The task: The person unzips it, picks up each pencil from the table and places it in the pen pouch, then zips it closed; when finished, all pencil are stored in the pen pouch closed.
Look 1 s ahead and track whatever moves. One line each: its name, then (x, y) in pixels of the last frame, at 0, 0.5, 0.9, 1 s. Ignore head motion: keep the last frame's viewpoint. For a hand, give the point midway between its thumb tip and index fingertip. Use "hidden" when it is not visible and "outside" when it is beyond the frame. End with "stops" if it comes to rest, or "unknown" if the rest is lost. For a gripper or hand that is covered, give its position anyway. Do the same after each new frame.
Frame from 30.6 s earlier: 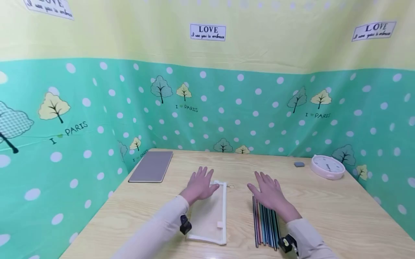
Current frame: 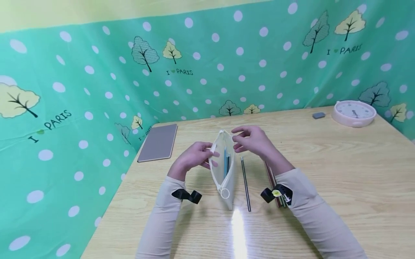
right hand: (231, 136) (260, 143) (272, 154) (272, 154)

